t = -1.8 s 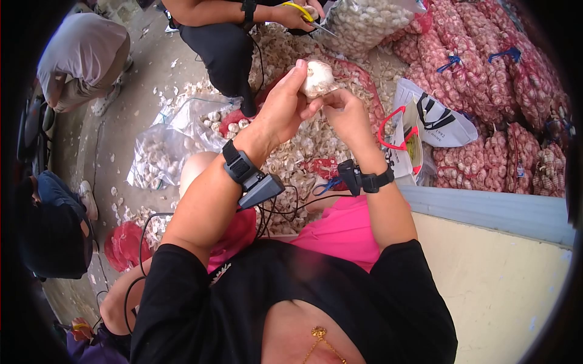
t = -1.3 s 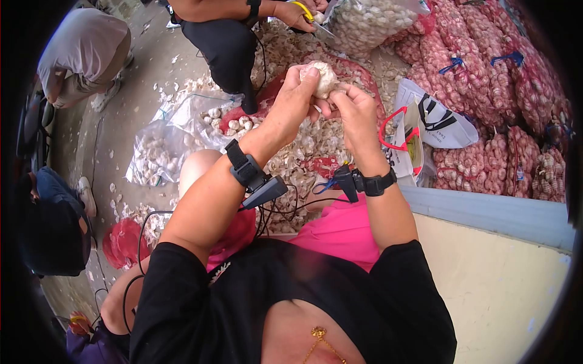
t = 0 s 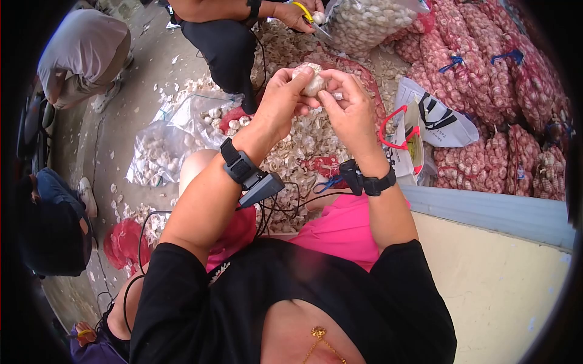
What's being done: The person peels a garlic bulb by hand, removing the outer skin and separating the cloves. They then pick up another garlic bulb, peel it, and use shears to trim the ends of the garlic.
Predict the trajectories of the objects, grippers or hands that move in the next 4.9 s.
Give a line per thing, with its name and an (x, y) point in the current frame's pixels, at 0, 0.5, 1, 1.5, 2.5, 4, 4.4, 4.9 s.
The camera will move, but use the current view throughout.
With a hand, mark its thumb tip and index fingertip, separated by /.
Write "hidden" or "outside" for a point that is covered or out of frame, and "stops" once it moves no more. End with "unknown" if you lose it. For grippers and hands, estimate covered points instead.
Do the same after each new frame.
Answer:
white garlic bulb: (310, 79) (309, 80) (313, 82) (311, 74) (318, 82) (329, 84) (328, 88) (327, 93)
left hand: (308, 68)/(309, 76) (310, 68)/(308, 77) (314, 69)/(310, 79) (302, 62)/(306, 75) (310, 67)/(319, 79) (330, 97)/(325, 84) (338, 90)/(319, 87) (315, 73)/(314, 86)
right hand: (322, 94)/(324, 75) (322, 96)/(325, 83) (324, 98)/(329, 89) (332, 99)/(332, 93) (331, 96)/(334, 83) (336, 87)/(335, 70) (348, 82)/(325, 74) (345, 82)/(327, 75)

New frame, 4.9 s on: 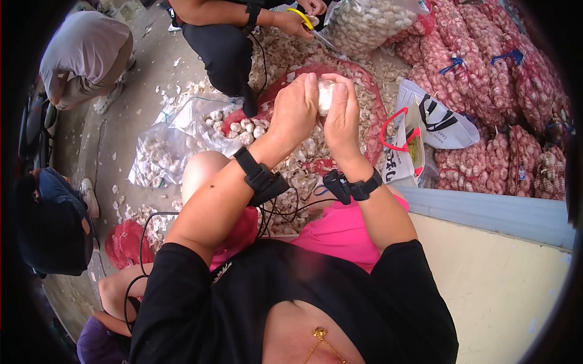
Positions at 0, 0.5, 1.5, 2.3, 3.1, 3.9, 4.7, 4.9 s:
white garlic bulb: (326, 96) (335, 91) (341, 92) (324, 89) (321, 97) (315, 112) (309, 96) (312, 95)
left hand: (314, 76)/(313, 89) (315, 75)/(328, 97) (302, 70)/(314, 89) (325, 85)/(329, 81) (321, 81)/(324, 90) (321, 88)/(316, 104) (300, 74)/(310, 93) (305, 71)/(319, 93)
right hand: (343, 84)/(326, 78) (363, 80)/(337, 72) (371, 81)/(341, 75) (342, 96)/(339, 88) (337, 99)/(337, 86) (324, 118)/(327, 110) (327, 123)/(331, 118) (342, 104)/(343, 100)

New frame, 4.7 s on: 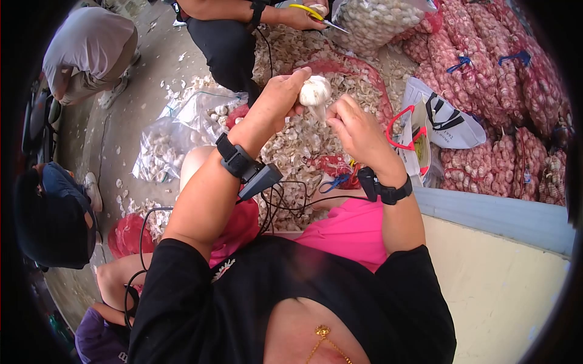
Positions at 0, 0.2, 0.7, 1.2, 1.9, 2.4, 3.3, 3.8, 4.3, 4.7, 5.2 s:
white garlic bulb: (315, 91) (318, 91) (322, 100) (326, 98) (317, 96) (317, 98) (314, 104) (317, 108) (316, 100) (318, 86) (338, 76)
left hand: (306, 69)/(315, 89) (311, 66)/(325, 88) (325, 74)/(329, 88) (319, 64)/(330, 81) (310, 61)/(317, 82) (302, 66)/(318, 86) (304, 61)/(309, 82) (319, 71)/(308, 85) (305, 66)/(318, 86) (313, 57)/(325, 79) (344, 47)/(351, 71)
right hand: (333, 120)/(336, 115) (348, 101)/(350, 96) (334, 99)/(333, 92) (346, 96)/(341, 91) (335, 100)/(332, 90) (322, 107)/(319, 92) (335, 100)/(327, 96) (325, 103)/(322, 100) (330, 96)/(325, 92) (338, 71)/(335, 69) (351, 80)/(357, 87)

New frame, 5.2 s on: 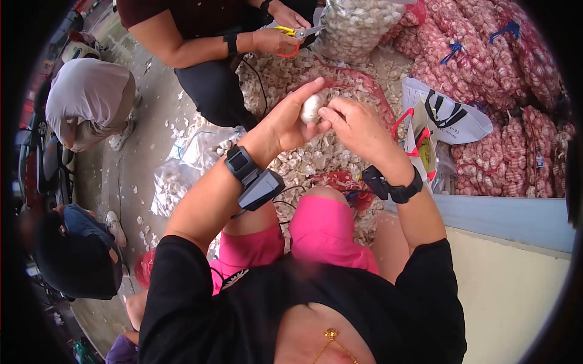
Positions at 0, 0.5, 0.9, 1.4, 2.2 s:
white garlic bulb: (312, 108) (296, 121) (298, 135) (290, 131) (290, 132)
left hand: (314, 75)/(325, 99) (296, 95)/(308, 114) (300, 108)/(308, 133) (283, 108)/(298, 126) (287, 113)/(297, 131)
right hand: (325, 110)/(335, 115) (319, 99)/(313, 115) (298, 123)/(308, 131) (289, 132)/(289, 123) (291, 132)/(298, 135)

